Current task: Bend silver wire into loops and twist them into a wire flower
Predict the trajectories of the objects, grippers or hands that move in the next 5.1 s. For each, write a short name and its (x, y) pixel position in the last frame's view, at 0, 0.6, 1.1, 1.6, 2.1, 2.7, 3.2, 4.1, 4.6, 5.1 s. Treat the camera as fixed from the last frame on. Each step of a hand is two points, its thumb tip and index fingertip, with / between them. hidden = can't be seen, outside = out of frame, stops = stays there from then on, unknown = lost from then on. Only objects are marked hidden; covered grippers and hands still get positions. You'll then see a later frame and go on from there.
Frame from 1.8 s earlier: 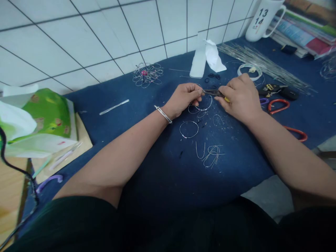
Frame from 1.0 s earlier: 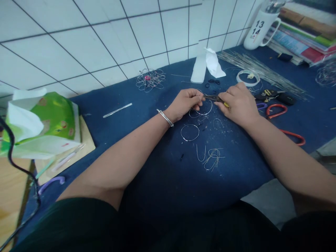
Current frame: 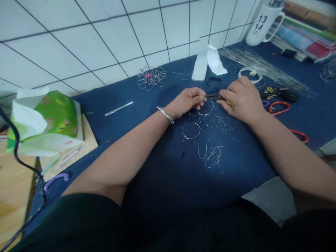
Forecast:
right hand: (220, 103)/(220, 97) (222, 102)/(220, 98) (221, 102)/(220, 99) (220, 104)/(220, 103) (224, 102)/(222, 100) (229, 99)/(224, 97) (227, 100)/(226, 98) unknown

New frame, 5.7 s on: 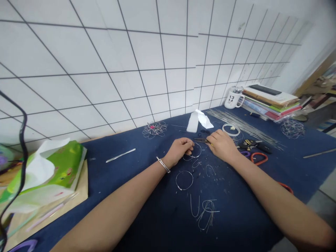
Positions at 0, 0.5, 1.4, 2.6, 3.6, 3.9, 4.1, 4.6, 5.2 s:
left hand: (193, 144)/(194, 146) (194, 145)/(194, 148) (194, 144)/(195, 146) (195, 143)/(199, 149) (195, 144)/(199, 149) (195, 144)/(199, 149) (194, 143)/(199, 149) (195, 143)/(199, 149) (198, 149)/(200, 148)
right hand: (209, 143)/(208, 142) (209, 148)/(207, 147) (204, 150)/(204, 146) (208, 147)/(206, 148) stops

